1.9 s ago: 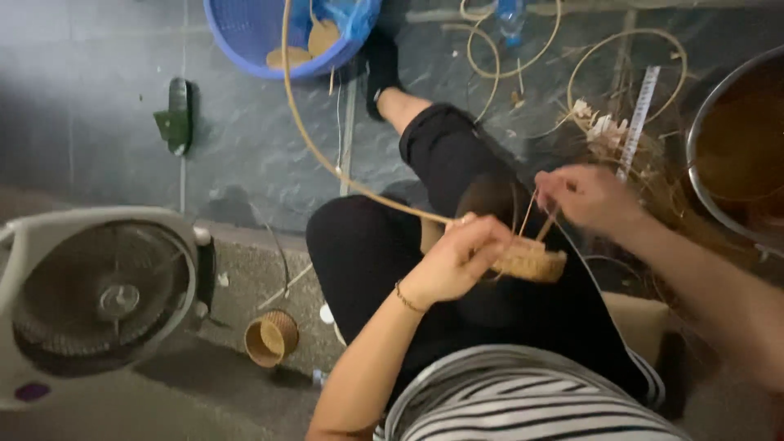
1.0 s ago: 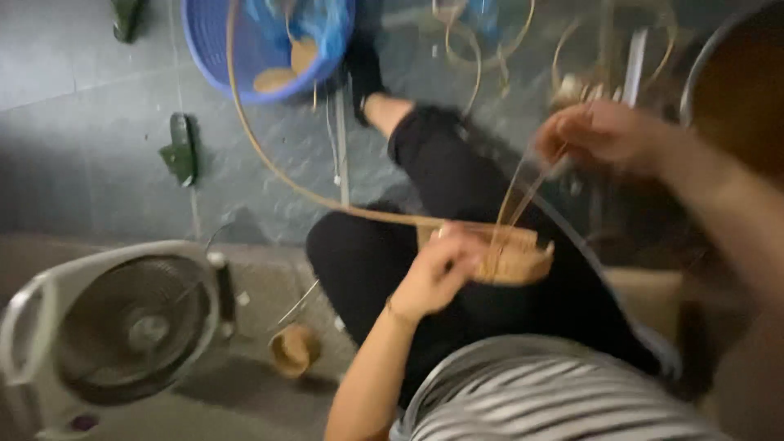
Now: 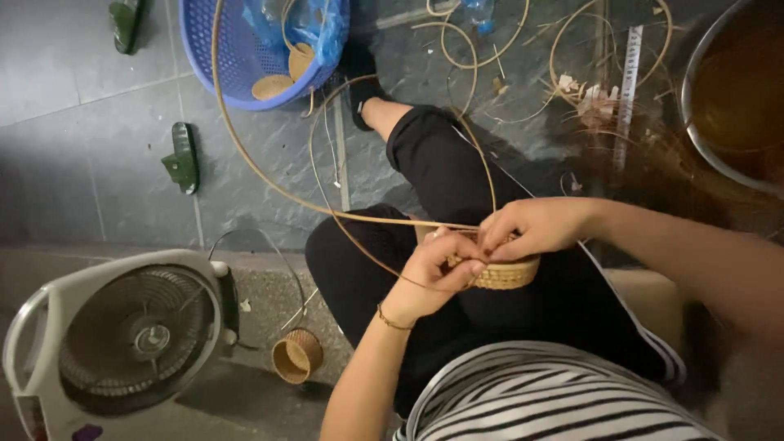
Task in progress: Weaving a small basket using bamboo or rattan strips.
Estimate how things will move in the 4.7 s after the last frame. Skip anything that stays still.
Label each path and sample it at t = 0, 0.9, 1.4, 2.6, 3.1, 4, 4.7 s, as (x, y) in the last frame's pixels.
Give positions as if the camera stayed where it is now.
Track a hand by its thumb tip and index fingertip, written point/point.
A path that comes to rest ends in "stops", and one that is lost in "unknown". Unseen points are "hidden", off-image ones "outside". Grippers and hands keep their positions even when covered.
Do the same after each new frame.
small woven rattan basket in progress: (502, 265) (497, 259) (494, 258) (496, 266) (495, 249) (494, 273) (489, 274)
thin rattan weaving strip: (472, 141) (455, 166) (461, 163) (460, 177) (467, 147) (532, 214) (391, 221)
left hand: (481, 268)/(477, 261) (479, 255)/(482, 249) (478, 255)/(484, 252) (480, 269)/(479, 264) (473, 252)/(476, 247) (474, 267)/(484, 260) (475, 275)/(475, 270)
right hand: (494, 259)/(478, 261) (514, 219)/(515, 208) (510, 243)/(495, 236) (503, 257)/(496, 256) (525, 186)/(504, 181) (515, 224)/(502, 225) (490, 270)/(481, 266)

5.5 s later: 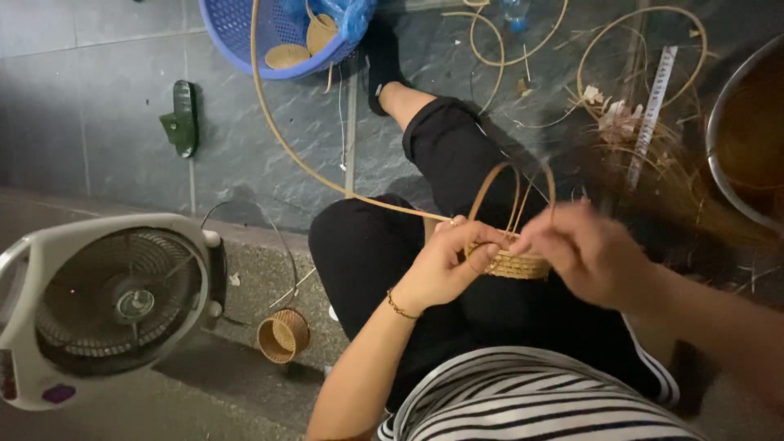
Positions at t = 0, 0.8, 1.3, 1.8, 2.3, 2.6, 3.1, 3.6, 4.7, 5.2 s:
thin rattan weaving strip: (508, 165) (543, 216) (471, 313) (501, 177) (491, 169) (487, 175) (485, 190) (537, 205) (473, 319) (500, 204)
left hand: (497, 252)/(506, 247) (495, 266)/(507, 262) (493, 273)/(496, 267) (486, 246)/(492, 239) (493, 248)/(497, 242) (493, 248)/(490, 250) (488, 251)/(497, 251) (496, 257)/(503, 257) (484, 276)/(484, 271) (492, 246)/(497, 243)
right hand: (540, 227)/(537, 228) (532, 200)/(525, 205) (512, 259)/(498, 255) (546, 177)/(532, 170) (518, 272)/(519, 263) (533, 261)/(514, 255) (538, 264)/(524, 259) (520, 216)/(520, 224) (518, 248)/(504, 247) (539, 214)/(536, 201)

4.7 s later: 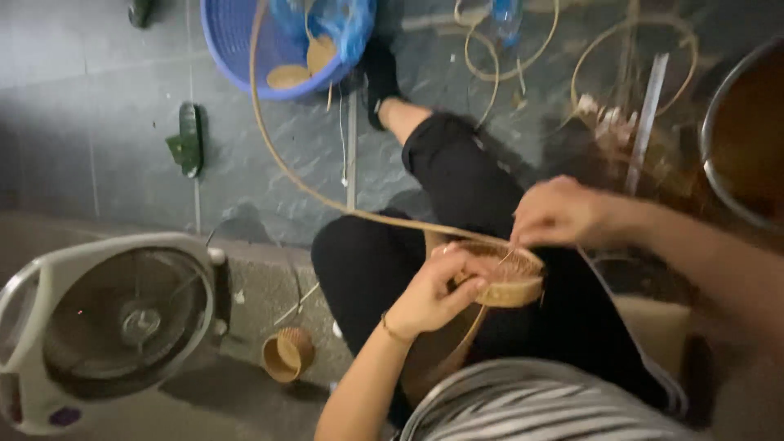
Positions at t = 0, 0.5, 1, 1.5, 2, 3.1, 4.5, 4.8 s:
thin rattan weaving strip: (475, 325) (498, 209) (507, 211) (547, 218) (559, 305) (502, 204) (513, 213) (494, 242)
left hand: (484, 282)/(485, 277) (492, 251)/(496, 248) (495, 256)/(501, 255) (462, 244)/(500, 255) (492, 272)/(503, 272) (485, 256)/(499, 255) (483, 266)/(490, 262) (495, 263)/(504, 256)
right hand: (518, 253)/(505, 251) (538, 219)/(535, 206) (536, 234)/(532, 234) (536, 206)/(535, 219) (522, 268)/(511, 267) (528, 240)/(519, 242) (588, 133)/(571, 146) (514, 254)/(493, 250)

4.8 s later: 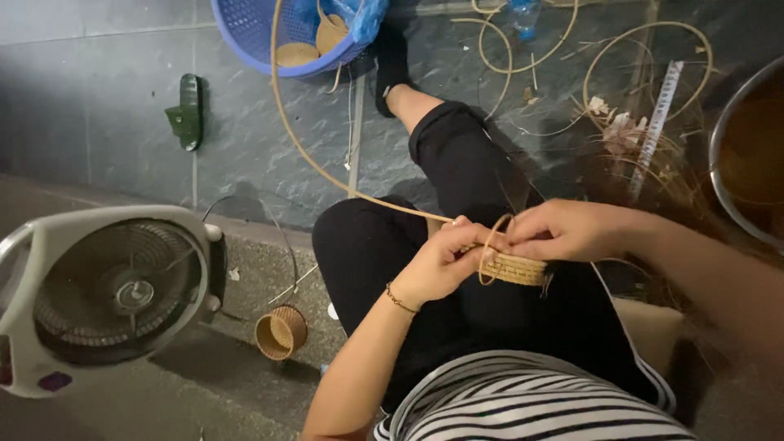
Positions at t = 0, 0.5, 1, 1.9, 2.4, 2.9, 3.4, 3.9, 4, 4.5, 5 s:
small woven rattan basket in progress: (508, 263) (490, 276) (428, 314) (428, 314) (428, 314) (428, 314) (428, 314) (428, 314) (428, 314) (441, 322) (438, 318)
thin rattan weaving strip: (492, 235) (541, 225) (481, 226) (501, 292) (554, 291) (540, 273) (503, 254) (466, 245) (464, 237) (497, 212) (499, 216)
dark-bladed knife: hidden hidden hidden hidden (664, 334) (656, 332) (594, 246) (611, 206) (613, 200) stops
black binder clip: (546, 279) (523, 281) hidden hidden hidden hidden hidden hidden hidden (474, 346) (473, 349)
left hand: (493, 256)/(503, 250) (484, 282)/(485, 268) (540, 355)/(550, 335) (534, 368)/(555, 350) (526, 315)/(531, 312) (514, 300)/(519, 303) (519, 304)/(519, 298) (485, 282)/(499, 273) (483, 289)/(499, 279) (468, 321)/(472, 311) (480, 327)/(482, 314)
right hand: (513, 248)/(492, 243) (730, 56)/(726, 56) (525, 332)/(519, 288) (564, 372)/(553, 375) (661, 354)/(681, 356) (649, 337)/(630, 303) (554, 236)/(545, 190) (546, 240)/(528, 259) (526, 287)/(513, 287) (516, 311)/(517, 305) (512, 315)/(508, 308)

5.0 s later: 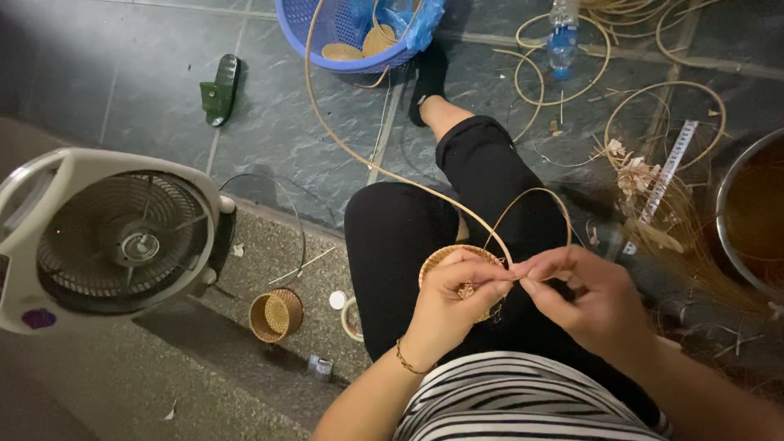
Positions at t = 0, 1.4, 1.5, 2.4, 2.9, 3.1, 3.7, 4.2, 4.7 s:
small woven rattan basket in progress: (462, 279) (539, 250) (537, 248) (515, 251) (525, 239) (523, 243) (531, 245) (524, 246) (523, 243)
thin rattan weaving strip: (539, 190) (568, 201) (558, 194) (469, 309) (526, 174) (556, 181) (536, 234) (549, 213) (485, 292)
black binder clip: (495, 309) (567, 256) (568, 261) (549, 263) (555, 245) (555, 248) (562, 250) (551, 250) (548, 250)
left hand: (505, 289)/(509, 277) (545, 234)/(534, 238) (540, 222)/(538, 234) (505, 254)/(514, 249) (510, 236)/(518, 233) (516, 232)/(526, 229) (514, 243)/(532, 235) (517, 243)/(518, 236) (507, 244)/(512, 240)
right hand: (534, 285)/(533, 277) (627, 199)/(629, 182) (594, 215)/(594, 204) (520, 252)/(506, 249) (565, 199)/(560, 191) (572, 206)/(575, 193) (538, 199)/(532, 216) (555, 206)/(539, 201) (528, 222)/(519, 220)

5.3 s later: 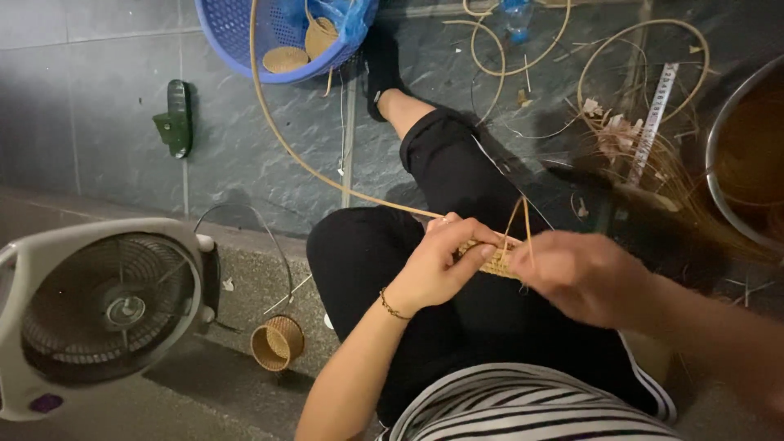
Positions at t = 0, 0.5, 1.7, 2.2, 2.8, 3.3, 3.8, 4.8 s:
thin rattan weaving strip: (521, 203) (538, 223) (508, 211) (502, 183) (466, 304) (495, 227) (510, 190) (498, 191)
black binder clip: (529, 266) (530, 266) (511, 274) (513, 253) (505, 271) (500, 261) (512, 253) (494, 250)
left hand: (490, 253)/(499, 246) (490, 258)/(498, 253) (477, 267)/(485, 265) (491, 245)/(493, 241) (483, 263)/(486, 256) (478, 252)/(483, 250) (504, 296)/(498, 243) (475, 257)/(466, 241)
right hand: (529, 273)/(532, 257) (508, 248)/(495, 247) (535, 173)/(524, 171) (542, 215)/(541, 205) (503, 246)/(498, 248) (517, 188)/(512, 194) (508, 224)/(503, 243) (500, 237)/(489, 240)

